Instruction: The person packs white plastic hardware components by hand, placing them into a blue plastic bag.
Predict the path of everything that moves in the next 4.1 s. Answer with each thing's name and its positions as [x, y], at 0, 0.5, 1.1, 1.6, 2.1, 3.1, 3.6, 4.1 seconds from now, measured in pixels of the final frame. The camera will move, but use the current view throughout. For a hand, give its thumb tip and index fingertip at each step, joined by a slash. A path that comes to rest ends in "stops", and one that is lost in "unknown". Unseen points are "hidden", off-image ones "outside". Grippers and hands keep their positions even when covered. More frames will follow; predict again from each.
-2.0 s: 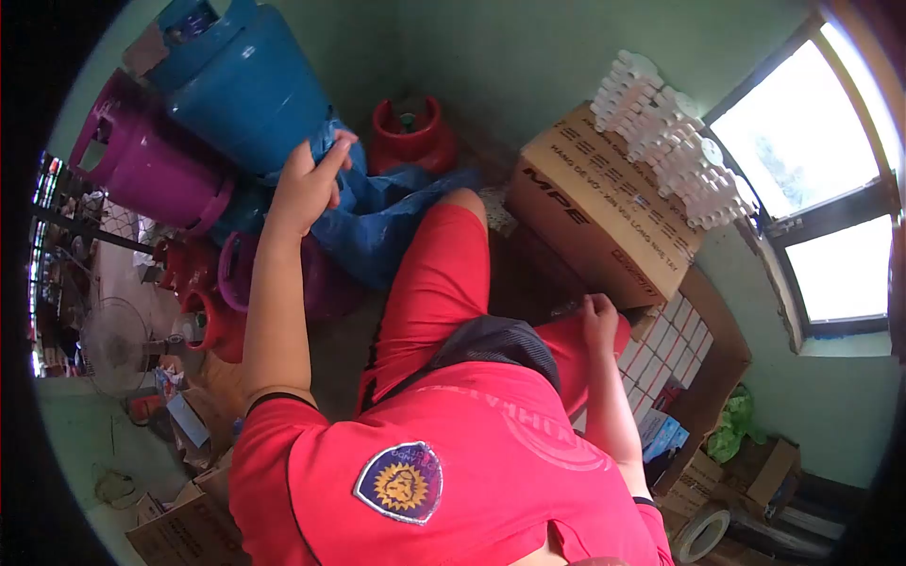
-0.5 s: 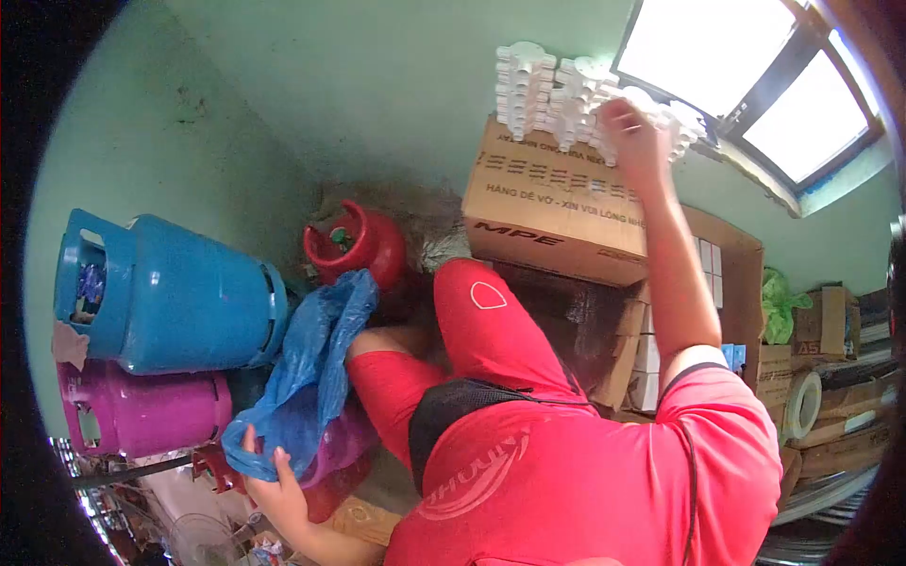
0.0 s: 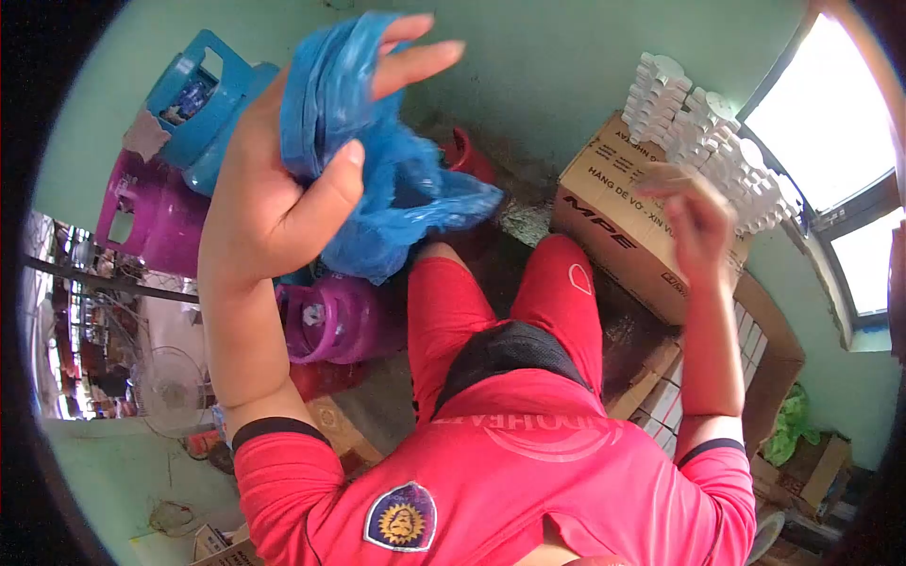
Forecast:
blue plastic bag: [379, 177] [361, 140] [412, 190] [434, 268] [433, 273] [479, 259] [474, 251] [455, 249]
white plastic junction box: [786, 191] [786, 191] [786, 191] [786, 191] [786, 191] [783, 190] [787, 191] [486, 275]
right hand: [662, 193]/[651, 192] [503, 208]/[495, 136] [554, 315]/[532, 272] [491, 221]/[488, 208] [530, 228]/[517, 176] [770, 184]/[788, 182] [776, 190]/[786, 182] [500, 278]/[497, 240]

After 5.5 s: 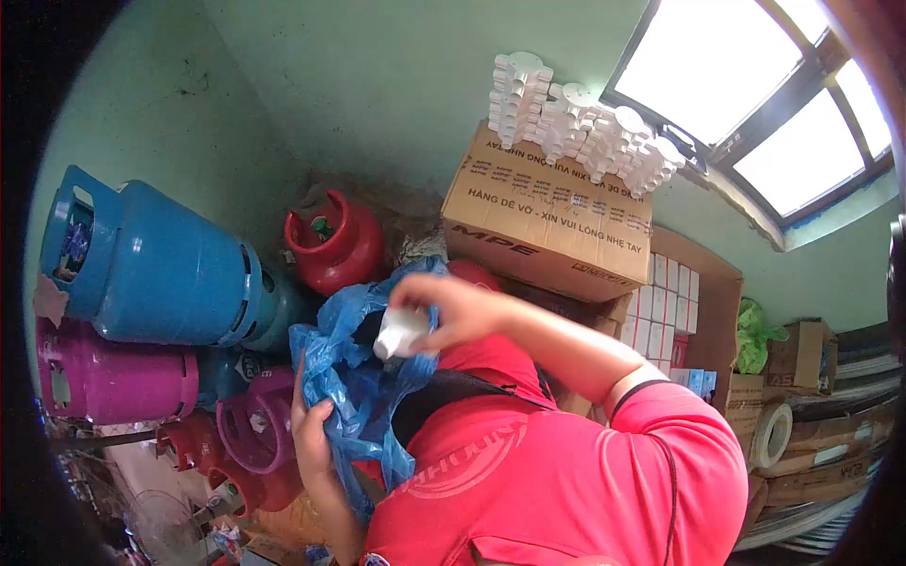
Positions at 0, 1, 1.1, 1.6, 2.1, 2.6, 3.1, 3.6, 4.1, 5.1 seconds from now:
blue plastic bag: [357, 368] [338, 398] [334, 400] [322, 390] [328, 389] [324, 393] [345, 365] [355, 360] stops
white plastic junction box: [524, 64] [521, 55] [515, 44] [362, 355] hidden hidden hidden hidden hidden hidden
white plastic junction box: [578, 96] hidden hidden hidden [556, 93] [582, 72] [384, 349] hidden hidden hidden
white plastic junction box: [631, 122] [631, 122] [631, 122] [631, 122] [631, 122] [631, 122] [631, 122] [626, 117] [527, 169] hidden
left hand: [325, 407]/[310, 354] [315, 435]/[320, 428] [312, 434]/[316, 424] [304, 418]/[295, 369] [298, 432]/[288, 375] [293, 424]/[286, 370] [307, 394]/[300, 324] [313, 397]/[304, 329] [315, 390]/[307, 323] [318, 391]/[315, 324]
right hand: [419, 356]/[395, 310] [510, 62]/[530, 37] [502, 52]/[528, 28] [370, 361]/[357, 340] [543, 101]/[566, 65] [567, 77]/[595, 51] [391, 341]/[387, 316] [609, 123]/[634, 94] [536, 181]/[536, 137] [609, 138]/[622, 101]

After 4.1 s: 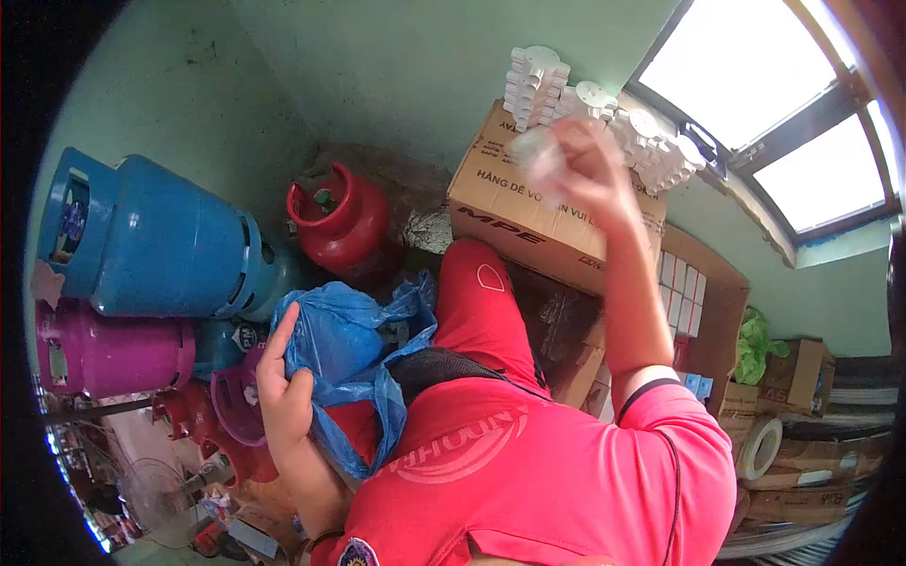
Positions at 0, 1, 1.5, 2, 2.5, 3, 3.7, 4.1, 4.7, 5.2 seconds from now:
blue plastic bag: [347, 347] [348, 344] [348, 344] [360, 334] [364, 339] [351, 349] [376, 346] [361, 329] [336, 361] [318, 364]
white plastic junction box: [643, 123] [639, 120] [404, 313] hidden hidden hidden hidden hidden hidden hidden
white plastic junction box: [689, 150] [689, 150] [689, 150] [689, 150] [691, 137] [382, 339] hidden hidden hidden hidden
white plastic junction box: hidden hidden hidden hidden hidden [703, 162] [677, 156] [643, 159] [365, 332] hidden
left hand: [303, 376]/[297, 307] [306, 378]/[306, 309] [308, 365]/[309, 292] [310, 373]/[310, 303] [312, 372]/[310, 299] [320, 383]/[317, 302] [329, 377]/[328, 303] [314, 372]/[310, 297] [303, 406]/[289, 323] [277, 406]/[256, 332]
right hand: [546, 174]/[551, 126] [629, 131]/[646, 94] [405, 340]/[395, 299] [667, 135]/[695, 122] [682, 142]/[694, 127] [391, 359]/[366, 327] [664, 163]/[687, 136] [633, 169]/[654, 151] [375, 350]/[364, 326] [508, 68]/[537, 43]

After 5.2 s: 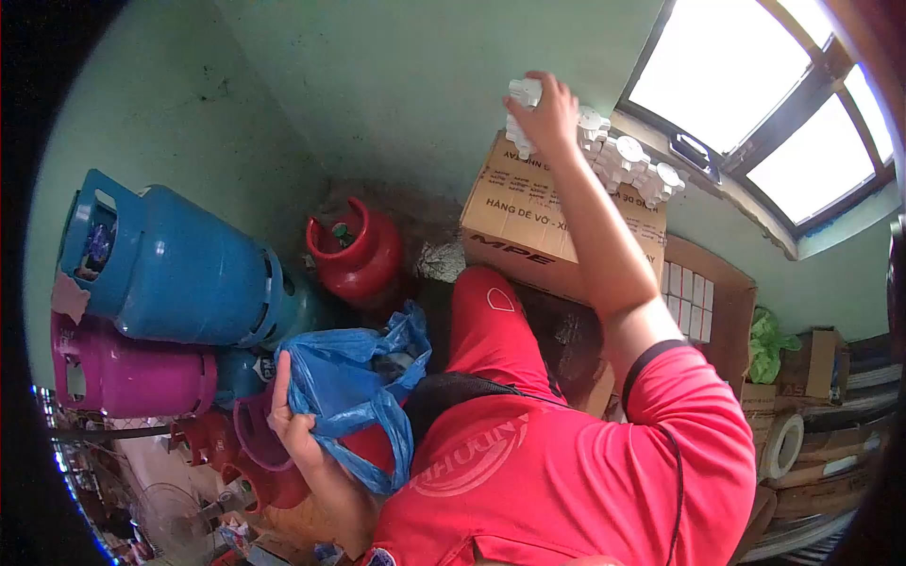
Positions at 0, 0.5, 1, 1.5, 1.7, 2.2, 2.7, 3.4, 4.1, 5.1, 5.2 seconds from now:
blue plastic bag: [347, 382] [337, 387] [335, 390] [338, 391] [338, 386] [331, 388] [287, 417] [276, 415] [341, 397] [358, 407] [357, 406]
white plastic junction box: [525, 91] [536, 86] [377, 359] hidden hidden hidden hidden hidden hidden hidden hidden
white plastic junction box: [590, 120] [590, 120] [590, 120] [590, 120] [581, 117] [395, 327] hidden hidden [428, 349] stops
left hand: [308, 421]/[286, 353] [303, 431]/[274, 370] [313, 411]/[285, 353] [310, 426]/[285, 368] [309, 421]/[285, 361] [306, 417]/[282, 353] [196, 501]/[158, 463] [250, 479]/[232, 449] [328, 435]/[319, 428] [360, 431]/[353, 432] [363, 433]/[356, 433]
right hand: [507, 101]/[531, 75] [524, 99]/[549, 67] [385, 368]/[366, 342] [563, 126]/[586, 94] [572, 135]/[585, 103] [399, 343]/[374, 315] [395, 330]/[392, 311] [247, 385]/[251, 390] [428, 306]/[424, 312] [416, 311]/[417, 318] [416, 314]/[418, 321]

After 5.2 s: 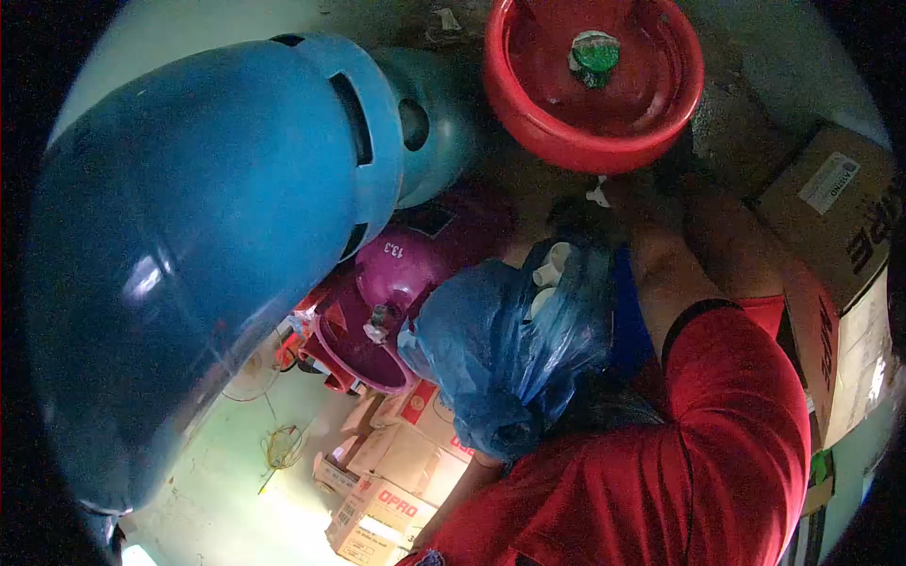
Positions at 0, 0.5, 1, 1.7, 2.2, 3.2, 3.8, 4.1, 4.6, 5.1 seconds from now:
blue plastic bag: [507, 340] [505, 352] [510, 335] [554, 477] [556, 524] [586, 560] outside outside outside [674, 558]
white plastic junction box: [599, 194] [595, 193] [591, 193] [628, 483] [609, 377] hidden hidden hidden hidden hidden
left hand: [510, 404]/[496, 383] [512, 405]/[497, 387] [519, 411]/[501, 384] [560, 490]/[551, 486] [550, 523]/[544, 523] [523, 537]/[512, 539] [508, 513]/[441, 536] [504, 550]/outside [627, 540]/[625, 553] outside
right hand: [621, 168]/[618, 177] [598, 183]/[600, 191] [596, 195]/[604, 199] outside [607, 483]/[595, 450] outside unknown

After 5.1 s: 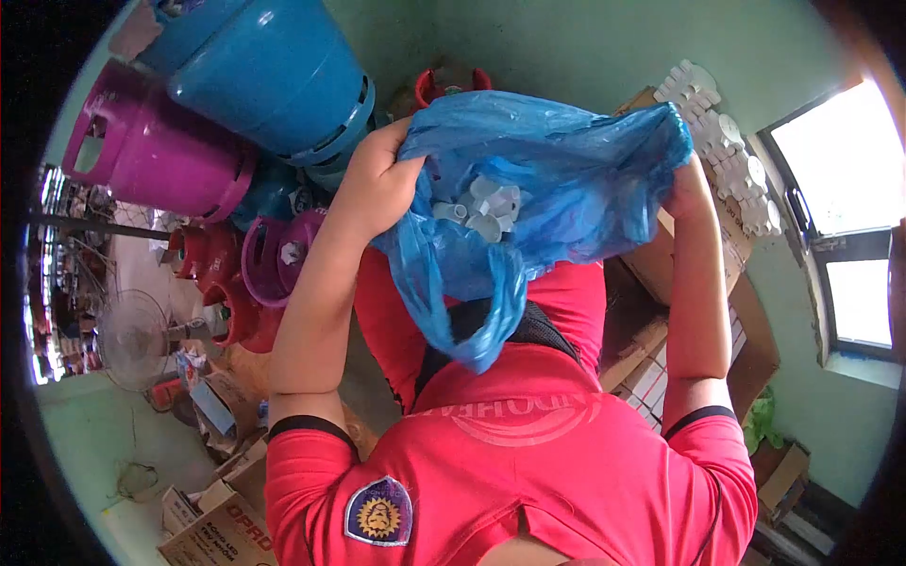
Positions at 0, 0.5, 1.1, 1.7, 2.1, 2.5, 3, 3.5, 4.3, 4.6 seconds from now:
blue plastic bag: [531, 191] [499, 203] [466, 195] [409, 151] [445, 146] [467, 157] [497, 166] [503, 183] [503, 174] [509, 172]
white plastic junction box: [756, 171] [756, 171] [756, 171] [756, 171] [756, 171] [764, 172] [524, 191] hidden hidden hidden
white plastic junction box: [772, 215] [772, 215] [772, 215] [772, 215] [772, 215] [772, 215] [772, 215] [766, 212] [697, 197] [461, 212]
left hand: [422, 148]/[440, 128] [400, 127]/[425, 115] [346, 105]/[368, 86] [298, 116]/[316, 96] [321, 100]/[336, 73] [353, 91]/[374, 68] [406, 88]/[431, 74] [404, 107]/[431, 93] [408, 106]/[433, 92] [427, 108]/[449, 96]
right hand: [659, 125]/[639, 122] [623, 196]/[634, 186] [568, 273]/[551, 253] [764, 206]/[781, 205] [742, 172]/[769, 164] [755, 174]/[774, 170] [541, 199]/[512, 183] [763, 191]/[767, 189] [722, 207]/[724, 187] [481, 227]/[478, 199]

